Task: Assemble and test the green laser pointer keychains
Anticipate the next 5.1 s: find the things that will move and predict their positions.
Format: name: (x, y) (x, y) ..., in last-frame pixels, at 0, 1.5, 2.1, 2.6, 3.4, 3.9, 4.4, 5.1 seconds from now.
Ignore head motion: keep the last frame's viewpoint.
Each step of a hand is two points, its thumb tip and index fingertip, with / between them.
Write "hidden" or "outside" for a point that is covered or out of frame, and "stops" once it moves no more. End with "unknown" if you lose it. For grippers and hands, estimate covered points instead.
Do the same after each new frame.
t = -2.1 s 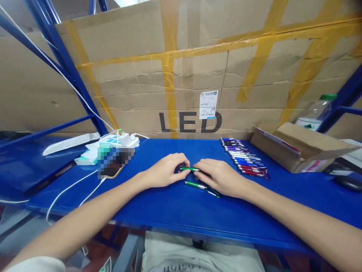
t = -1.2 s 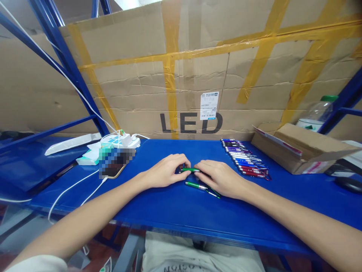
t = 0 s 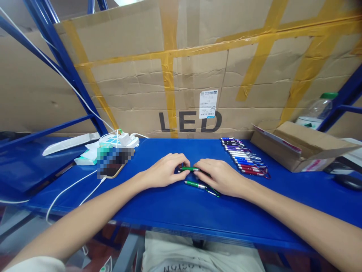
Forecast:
green laser pointer keychain: (191, 168) (191, 171) (190, 168) (194, 162) (197, 158) (197, 156) (199, 154) (196, 158)
green laser pointer keychain: (200, 187) (200, 187) (200, 187) (200, 187) (200, 187) (200, 182) (195, 176) (185, 167)
left hand: (189, 172)/(188, 170) (191, 175)/(188, 173) (190, 171)/(188, 170) (189, 171)/(195, 161) (194, 182)/(198, 172) (191, 180)/(191, 176) (190, 177)/(184, 177) (181, 168)/(184, 166)
right hand: (195, 173)/(196, 175) (194, 174)/(195, 177) (194, 173)/(194, 174) (198, 163)/(200, 165) (201, 159)/(205, 166) (202, 160)/(201, 162) (203, 159)/(202, 160) (202, 162)/(201, 165)

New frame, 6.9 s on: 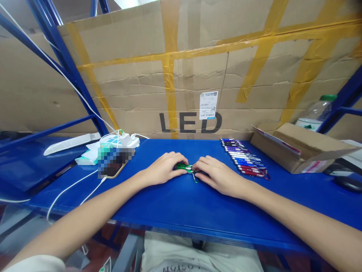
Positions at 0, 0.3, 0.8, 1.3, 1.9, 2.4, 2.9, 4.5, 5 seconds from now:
green laser pointer keychain: (186, 168) (183, 165) (183, 164) (181, 162) (166, 151) (163, 147) (161, 145) (157, 145) (157, 145)
green laser pointer keychain: (184, 166) (182, 165) (183, 162) (182, 161) (166, 149) (163, 146) (161, 145) (158, 144) (158, 144)
green laser pointer keychain: (183, 164) (182, 162) (185, 161) (183, 159) (167, 147) (163, 144) (162, 143) (159, 142) (159, 142)
left hand: (187, 171)/(188, 166) (184, 168)/(185, 165) (182, 165)/(184, 163) (180, 163)/(181, 161) (163, 150)/(164, 149) (156, 146)/(159, 146) (156, 146)/(160, 144) (174, 153)/(174, 150) (174, 154)/(174, 151)
right hand: (196, 174)/(194, 174) (196, 174)/(195, 174) (199, 169)/(199, 169) (199, 168)/(199, 168) (199, 170)/(199, 169) (199, 169)/(199, 168) (198, 171)/(199, 169) (245, 161)/(237, 162) (243, 164)/(249, 167)

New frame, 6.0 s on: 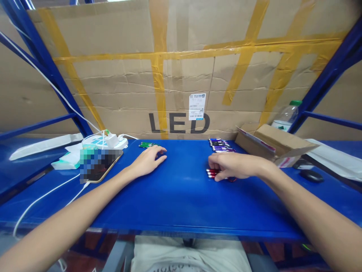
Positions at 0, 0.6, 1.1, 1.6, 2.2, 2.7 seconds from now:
bunch of red laser pointer keychains: (215, 175) (188, 173) (183, 175) (178, 169) stops
left hand: (167, 156)/(167, 153) (179, 178)/(181, 166) (180, 181)/(182, 168) (176, 173)/(176, 166) stops
right hand: (217, 178)/(216, 172) (188, 178)/(192, 169) (188, 180)/(189, 175) (187, 176)/(189, 170) stops

